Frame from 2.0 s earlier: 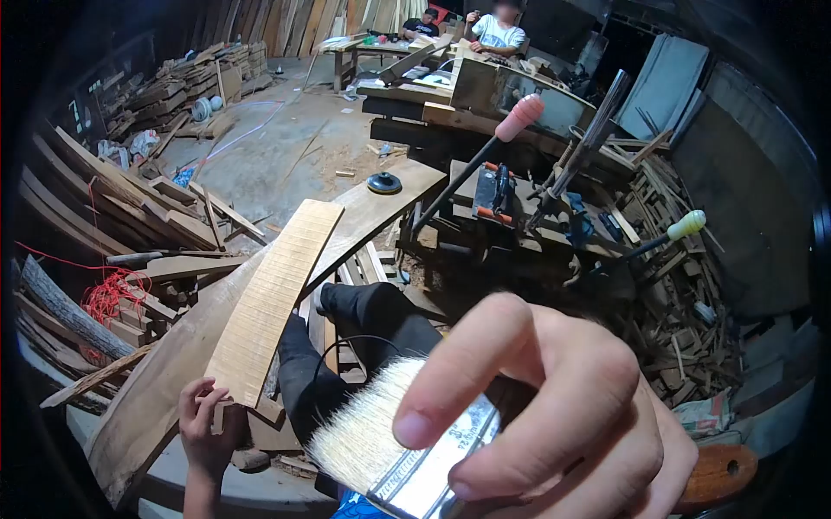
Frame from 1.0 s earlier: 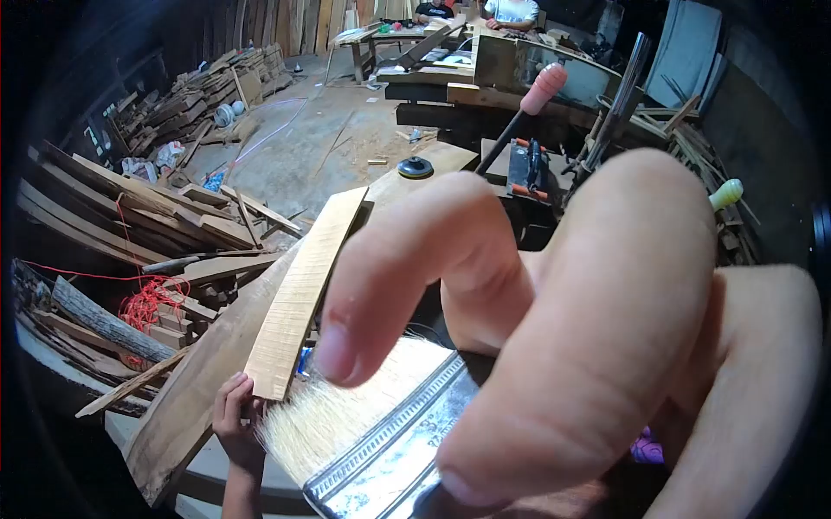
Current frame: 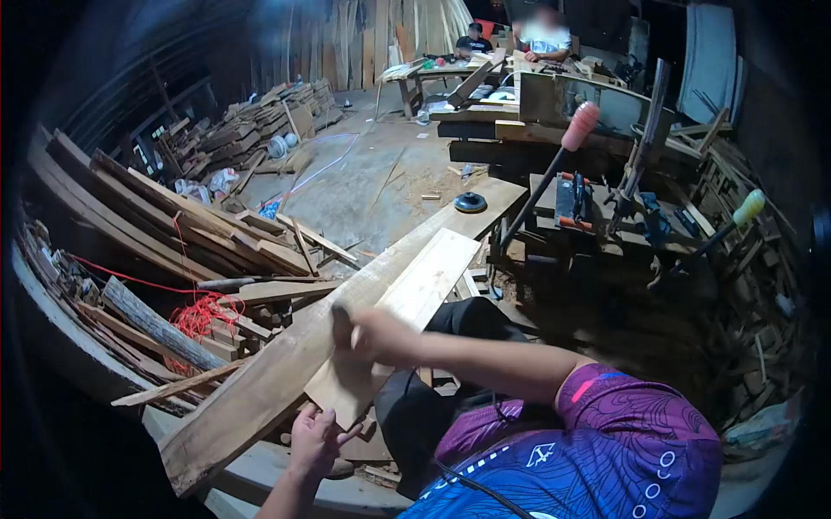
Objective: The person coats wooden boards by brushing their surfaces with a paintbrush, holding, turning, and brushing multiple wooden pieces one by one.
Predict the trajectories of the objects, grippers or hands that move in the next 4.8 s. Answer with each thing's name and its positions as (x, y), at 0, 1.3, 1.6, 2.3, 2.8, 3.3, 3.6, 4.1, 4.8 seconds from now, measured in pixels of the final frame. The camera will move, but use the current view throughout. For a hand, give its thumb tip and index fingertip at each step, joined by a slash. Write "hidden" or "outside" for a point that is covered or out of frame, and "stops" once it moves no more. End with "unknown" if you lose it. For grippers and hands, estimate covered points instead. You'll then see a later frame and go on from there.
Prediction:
paintbrush with wooden handle: (344, 335) (372, 281) (317, 373) (320, 363) (294, 391) (355, 315) (336, 306) (335, 342) (324, 369)
short wide pale wooden board: (400, 311) (341, 338) (351, 324) (356, 319) (348, 315) (343, 336) (335, 345) (322, 359) (338, 332)
left hand: (332, 409)/(337, 398) (304, 407)/(314, 399) (301, 403)/(316, 398) stops
right hand: (346, 353)/(346, 338) (371, 282)/(366, 277) (322, 380)/(314, 373) (334, 394)/(326, 381) (310, 410)/(309, 396) (360, 313)/(348, 307) (342, 330)/(343, 318) (340, 363)/(330, 354) (345, 376)/(324, 364)

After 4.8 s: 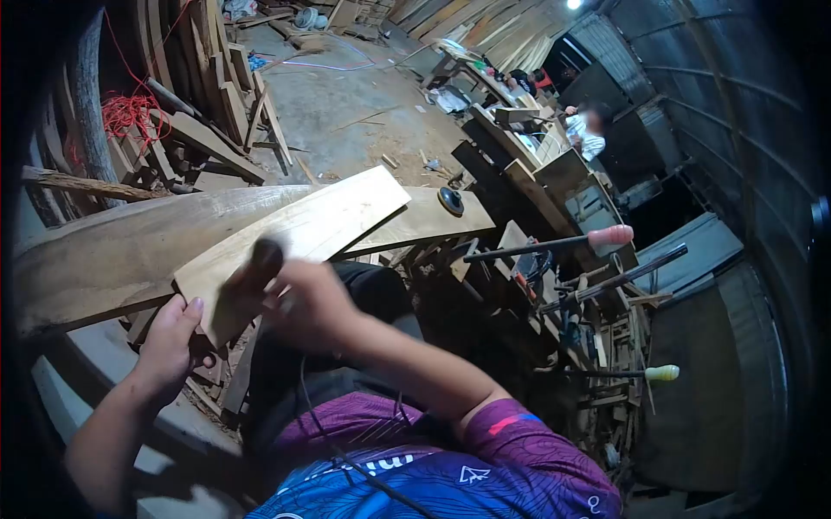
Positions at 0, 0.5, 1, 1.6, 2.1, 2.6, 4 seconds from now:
paintbrush with wooden handle: (255, 275) (287, 225) (394, 191) (403, 180) (245, 240) (278, 197) (391, 176)
right hand: (274, 299)/(260, 270) (281, 259)/(284, 237) (392, 187)/(394, 183) (389, 179)/(399, 181) (245, 274)/(244, 257) (268, 215)/(268, 205) (387, 170)/(392, 171)

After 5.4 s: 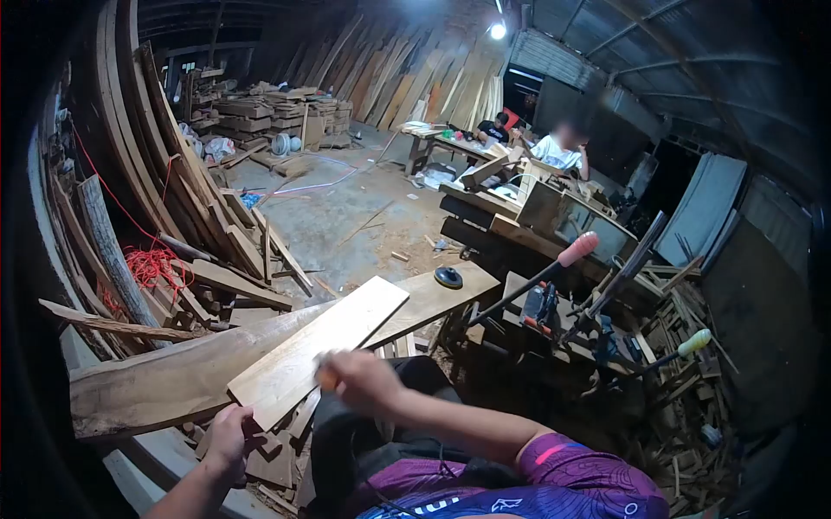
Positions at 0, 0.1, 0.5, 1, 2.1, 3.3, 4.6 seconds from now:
paintbrush with wooden handle: (327, 374) (290, 417) (378, 296) (304, 334) (282, 392) (271, 361) (415, 289)
short wide pale wooden board: (316, 348) (319, 347) (308, 351) (316, 344) (317, 345) (320, 338) (324, 381)
left hand: (249, 407)/(251, 414) (249, 410)/(250, 416) (251, 411)/(256, 414) (249, 408)/(255, 415) (249, 408)/(260, 411) (256, 405)/(261, 403) (260, 437)/(259, 420)
right hand: (335, 376)/(334, 369) (305, 426)/(304, 416) (378, 304)/(382, 295) (304, 362)/(306, 354) (299, 405)/(285, 391) (279, 368)/(275, 355) (400, 299)/(400, 290)

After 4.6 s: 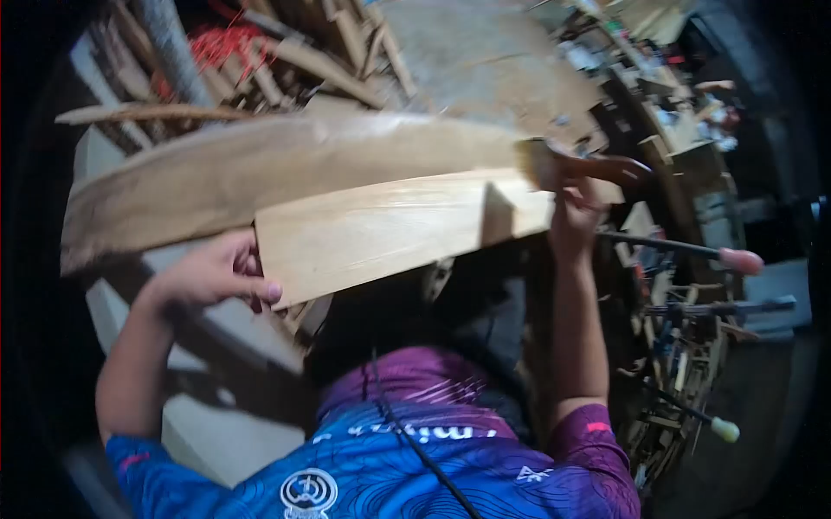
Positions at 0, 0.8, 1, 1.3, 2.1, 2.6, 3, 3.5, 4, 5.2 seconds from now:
paintbrush with wooden handle: (578, 167) (555, 271) (540, 283) (521, 287) (509, 262) (535, 280) (537, 297) (544, 291) (548, 302) (535, 290)
short wide pale wooden board: (403, 227) (389, 211) stops
left hand: (281, 292)/(289, 259) (251, 204)/(257, 205) (259, 194)/(269, 202) (322, 265)/(309, 265) (286, 214)/(289, 212) (340, 218)/(324, 200) (402, 237)/(394, 217) (453, 254)/(447, 247) (435, 250)/(426, 244) (444, 264)/(435, 253)
right hand: (556, 169)/(556, 156) (539, 270)/(541, 256) (524, 285)/(526, 272) (507, 291)/(509, 282) (500, 268)/(500, 271) (529, 281)/(525, 279) (533, 298)/(529, 296) (538, 290)/(532, 286) (543, 301)/(539, 298) (532, 292)/(527, 298)

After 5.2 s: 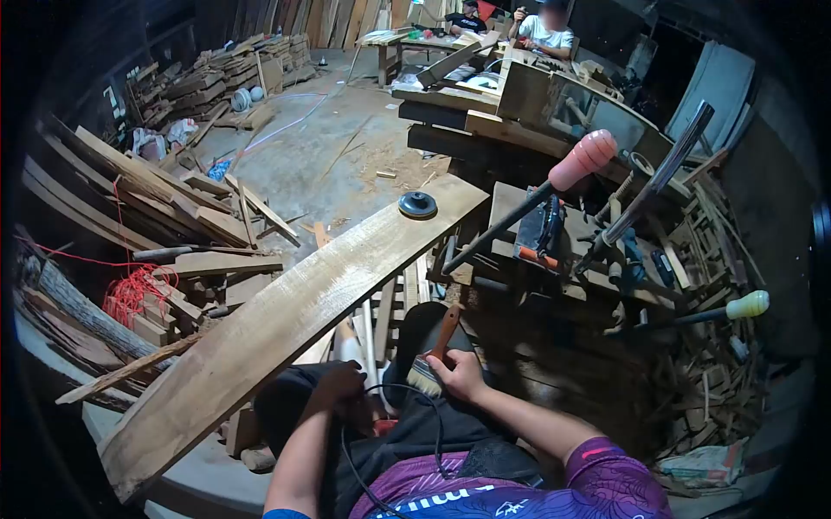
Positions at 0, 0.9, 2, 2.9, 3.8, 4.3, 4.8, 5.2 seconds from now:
paintbrush with wooden handle: (436, 353) (452, 349) (448, 353) (445, 349) (460, 358) (457, 356) (339, 309) (247, 470)
long narrow wooden strip: hidden (374, 355) (363, 256) (339, 345) (249, 516) (211, 407) (249, 388) (238, 391)
left hand: (367, 376)/(359, 369) (389, 383)/(380, 380) (383, 371)/(377, 373) (337, 395)/(335, 376) unknown
right hand: (430, 359)/(438, 362) (445, 354)/(447, 352) (437, 359)/(445, 362) (436, 362)/(450, 368) (454, 366)/(468, 370) (451, 368)/(462, 370) (334, 330)/(329, 315) (251, 473)/(230, 466)

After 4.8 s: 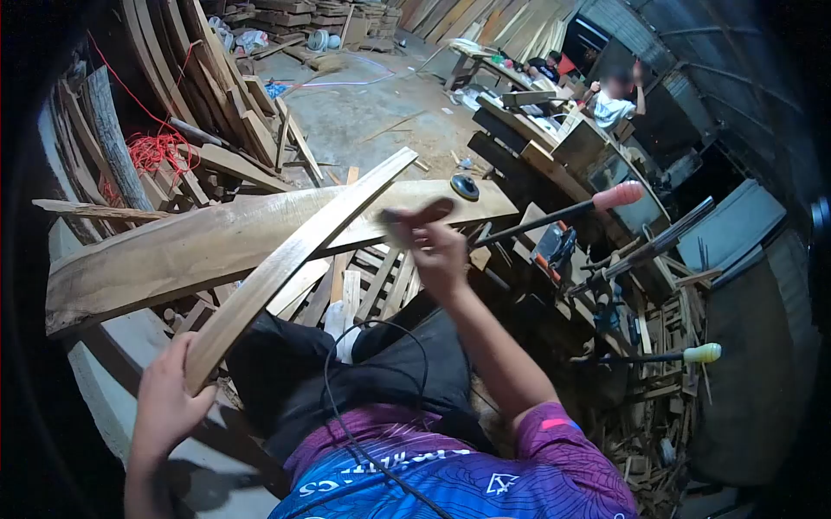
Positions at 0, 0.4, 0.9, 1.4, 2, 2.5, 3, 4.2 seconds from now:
paintbrush with wooden handle: (413, 221) (254, 328) (247, 308) (271, 303) (350, 190) (405, 168) (431, 173) (353, 180)
long narrow wooden strip: (299, 249) (292, 244) (270, 243) (275, 259) (289, 252) (265, 261) (270, 265) (247, 254)
left hand: (206, 391)/(193, 341) (240, 386)/(225, 317) (179, 359)/(240, 319) (205, 331)/(243, 342) (216, 394)/(211, 352) (142, 396)/(154, 349) (132, 403)/(143, 352) (108, 345)/(117, 325)
right hand: (400, 235)/(400, 222) (255, 334)/(237, 316) (249, 339)/(244, 325) (283, 320)/(275, 310) (342, 199)/(345, 192) (398, 172)/(399, 164) (420, 178)/(421, 176) (345, 191)/(346, 185)

